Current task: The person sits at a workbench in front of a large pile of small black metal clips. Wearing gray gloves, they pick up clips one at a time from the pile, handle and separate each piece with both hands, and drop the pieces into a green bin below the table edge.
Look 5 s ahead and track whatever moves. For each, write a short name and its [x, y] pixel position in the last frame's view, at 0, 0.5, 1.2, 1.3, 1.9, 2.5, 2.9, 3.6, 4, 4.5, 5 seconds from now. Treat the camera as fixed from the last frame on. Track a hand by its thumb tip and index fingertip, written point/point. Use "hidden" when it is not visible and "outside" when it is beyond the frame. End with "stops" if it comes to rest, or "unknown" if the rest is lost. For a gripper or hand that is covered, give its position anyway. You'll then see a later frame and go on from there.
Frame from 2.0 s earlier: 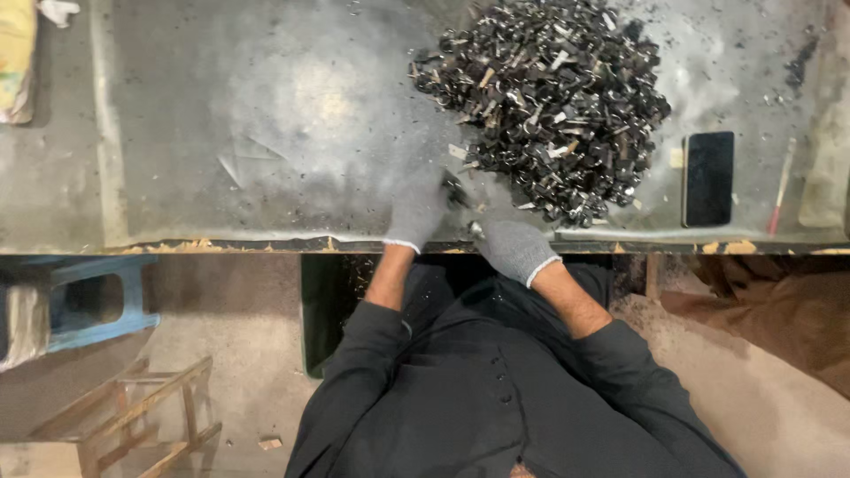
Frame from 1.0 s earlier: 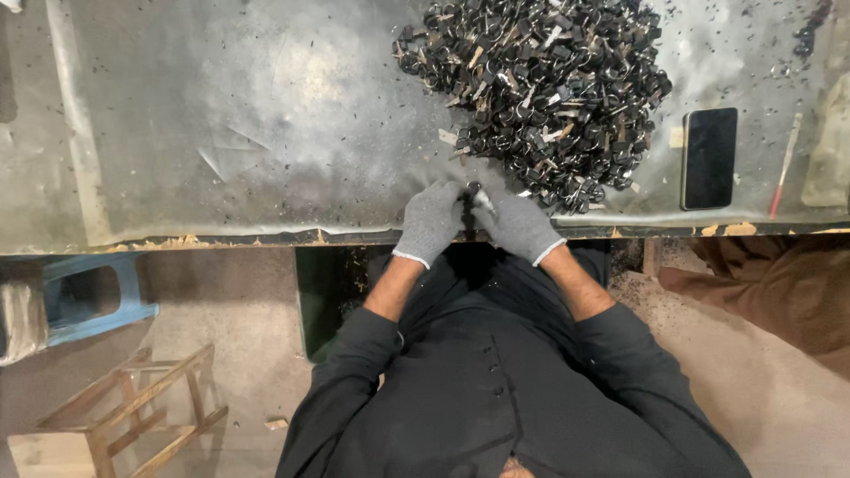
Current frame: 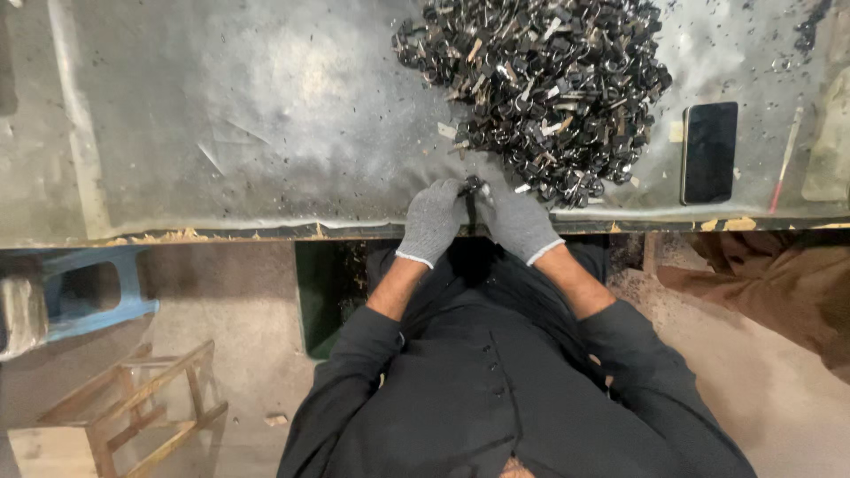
small metal scraping tool: [485, 193] [481, 195] [475, 197] [484, 199] [488, 189] [468, 216] [473, 191] hidden hidden hidden hidden
left hand: [457, 197]/[462, 177] [455, 198]/[465, 182] [462, 195]/[459, 190] [460, 196]/[456, 188] [456, 207]/[465, 185] [467, 188]/[467, 172] [457, 192]/[459, 181] [450, 188]/[452, 182] [447, 187]/[452, 163] [452, 190]/[447, 185] [456, 193]/[451, 192]
right hand: [480, 205]/[489, 175] [480, 207]/[484, 201] [479, 198]/[488, 184] [486, 207]/[489, 172] [487, 199]/[497, 185] [473, 226]/[478, 211] [468, 209]/[475, 172] [470, 195]/[474, 184] [476, 203]/[476, 183] [480, 198]/[491, 171] [481, 195]/[494, 162]

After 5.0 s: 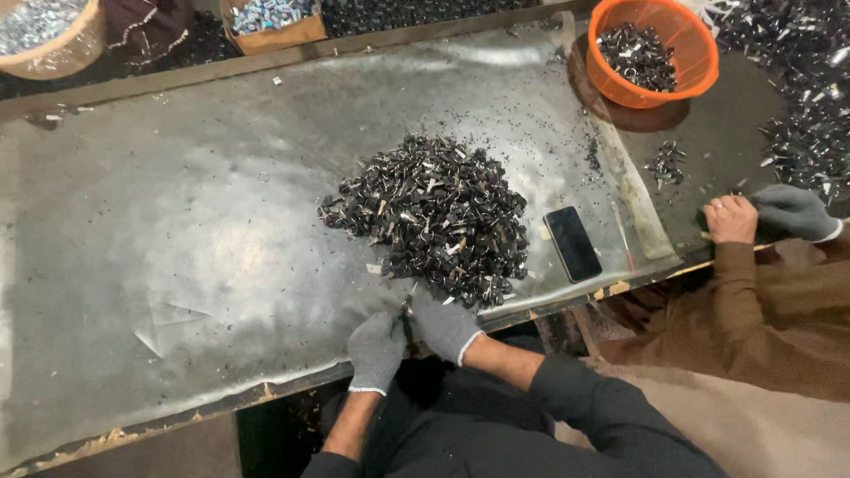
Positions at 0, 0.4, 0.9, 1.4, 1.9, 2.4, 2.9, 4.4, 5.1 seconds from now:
black metal clip: hidden hidden hidden hidden hidden hidden [407, 293] [408, 315] [407, 309]
left hand: [399, 321]/[395, 321] [398, 319]/[395, 318] [396, 323]/[395, 316] [401, 320]/[400, 318] [403, 315]/[400, 317] [390, 286]/[379, 267] [408, 308]/[395, 282] [399, 323]/[398, 324] [399, 330]/[397, 330]
right hand: [423, 318]/[426, 287] [415, 322]/[420, 315] [406, 335]/[408, 331] [418, 315]/[423, 303] [421, 314]/[424, 297] [415, 324]/[420, 310] [421, 322]/[418, 305] [427, 327]/[430, 310] [423, 323]/[425, 323]

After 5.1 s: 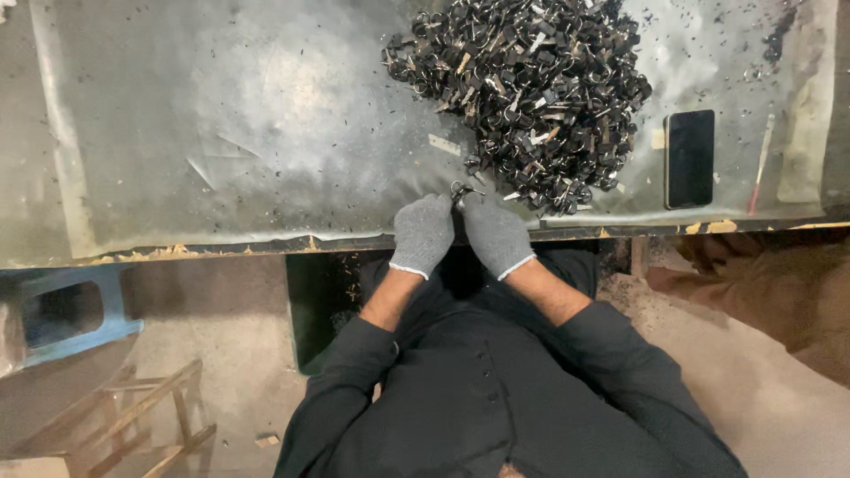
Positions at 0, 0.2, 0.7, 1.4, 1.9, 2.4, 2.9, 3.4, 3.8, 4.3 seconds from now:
small metal scraping tool: hidden [467, 197] [469, 232] [468, 197] [473, 199] [479, 201] [477, 197] [474, 194] [469, 194] hidden
black metal clip: hidden hidden [455, 200] [468, 182] [468, 182] [454, 185] [469, 185] [460, 187] [462, 179] [467, 188]
left hand: [445, 211]/[443, 211] [446, 210]/[443, 210] [444, 209]/[454, 185] [453, 202]/[452, 193] [455, 199]/[455, 192] [455, 202]/[444, 182] [455, 204]/[458, 194] [447, 206]/[445, 175] [449, 210]/[447, 187] [453, 214]/[451, 213]
right hand: [472, 209]/[474, 210] [463, 211]/[467, 204] [468, 244]/[466, 222] [469, 209]/[478, 199] [487, 204]/[487, 198] [477, 209]/[480, 175] [478, 207]/[488, 193] [477, 205]/[484, 189] [459, 210]/[466, 194] [478, 210]/[484, 196]

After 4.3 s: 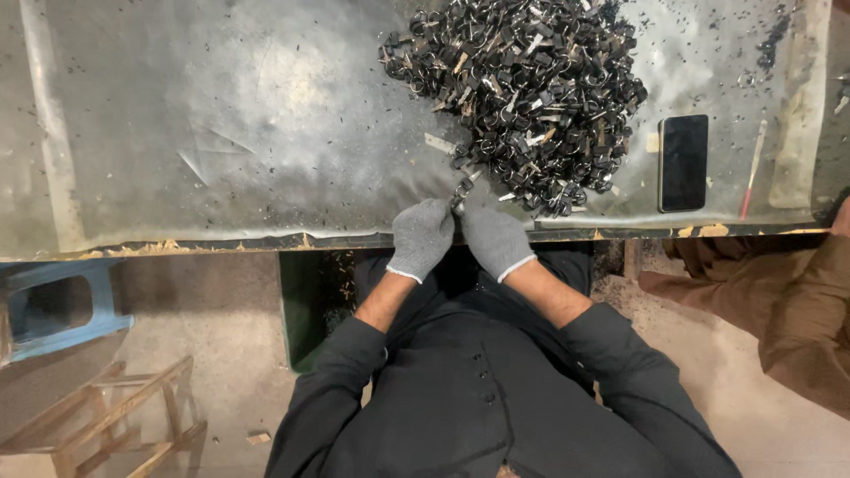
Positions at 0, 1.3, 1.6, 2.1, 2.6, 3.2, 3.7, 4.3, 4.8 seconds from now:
small metal scraping tool: hidden [477, 195] [461, 201] hidden hidden hidden [470, 212] [460, 204] [449, 224]
left hand: [448, 214]/[445, 213] [450, 207]/[439, 191] [445, 209]/[448, 197] [448, 210]/[447, 204] [446, 207]/[447, 203] [441, 214]/[452, 192] [442, 223]/[438, 210] [449, 211]/[444, 211] [457, 196]/[454, 183]
right hand: [473, 211]/[479, 197] [472, 207]/[478, 192] [455, 215]/[466, 204] [469, 217]/[472, 208] [470, 212]/[474, 205] [469, 214]/[474, 208] [475, 223]/[475, 201] [467, 210]/[471, 199] [455, 234]/[461, 223]

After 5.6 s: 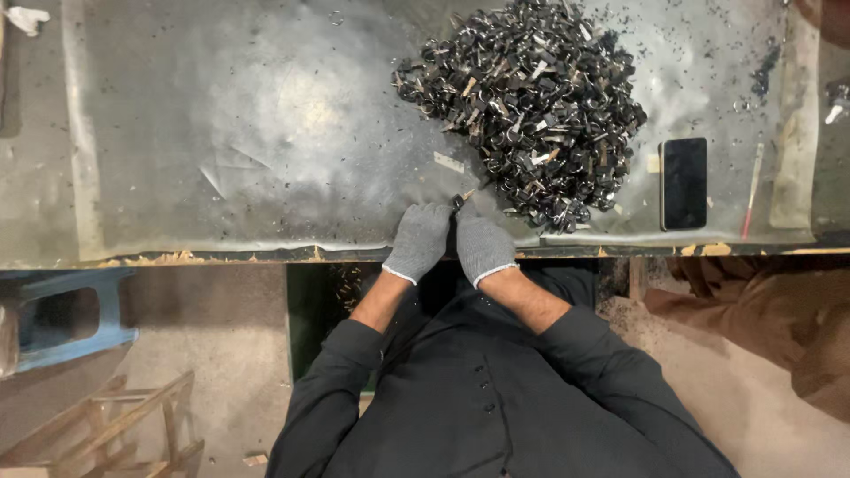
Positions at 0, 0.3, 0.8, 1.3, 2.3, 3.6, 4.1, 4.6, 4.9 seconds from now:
small metal scraping tool: [463, 225] [465, 219] [465, 218] [467, 219] [470, 221] [480, 250] [476, 244] [451, 273] [473, 263]
black metal clip: [460, 200] [455, 208] [459, 209] [462, 208] [461, 215] [470, 247] hidden hidden hidden
left hand: [445, 219]/[449, 214] [448, 214]/[446, 196] [451, 225]/[451, 218] [443, 225]/[455, 202] [451, 232]/[448, 230] [473, 255]/[472, 240] [456, 258]/[459, 238] [433, 267]/[432, 256] [452, 280]/[456, 270]
right hand: [468, 225]/[470, 212] [470, 225]/[473, 221] [469, 231]/[474, 217] [467, 230]/[470, 224] [468, 228]/[475, 224] [481, 256]/[478, 231] [463, 268]/[466, 242] [441, 284]/[438, 263] [459, 282]/[455, 269]

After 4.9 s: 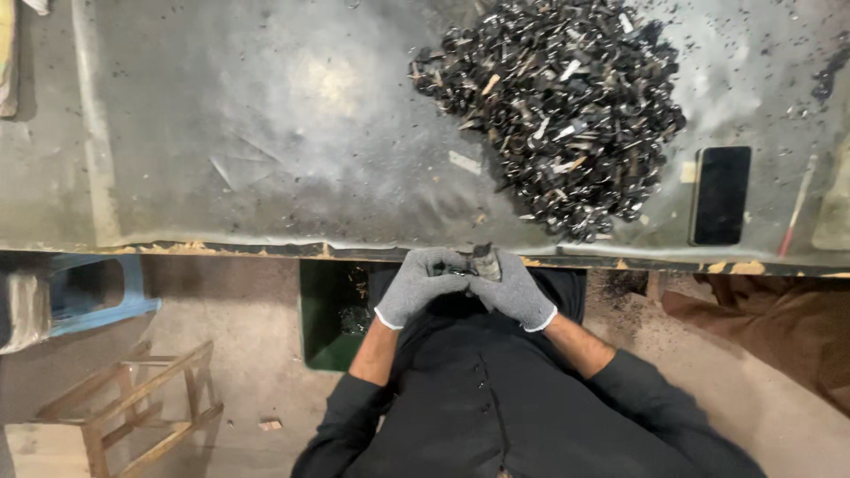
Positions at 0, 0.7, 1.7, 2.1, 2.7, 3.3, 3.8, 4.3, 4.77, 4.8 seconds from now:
small metal scraping tool: [486, 263] [511, 244] hidden hidden [494, 216] [486, 227] [487, 226] hidden hidden hidden
black metal clip: hidden hidden [486, 202] [486, 206] [485, 199] [479, 219] [486, 214] stops
left hand: [463, 281]/[468, 270] [480, 249]/[486, 241] [473, 222]/[473, 217] [470, 228]/[473, 224] [470, 222]/[473, 212] [472, 235]/[472, 223] [471, 233]/[471, 223] [459, 235]/[473, 214] [466, 237]/[465, 227] [467, 237]/[465, 228]
right hand: [470, 282]/[466, 267] [496, 259]/[499, 236] [500, 230]/[500, 196] [502, 231]/[503, 217] [490, 226]/[501, 220] [491, 236]/[497, 207] [489, 239]/[501, 228] [490, 242]/[492, 233] [497, 241]/[503, 227] [500, 242]/[506, 230]

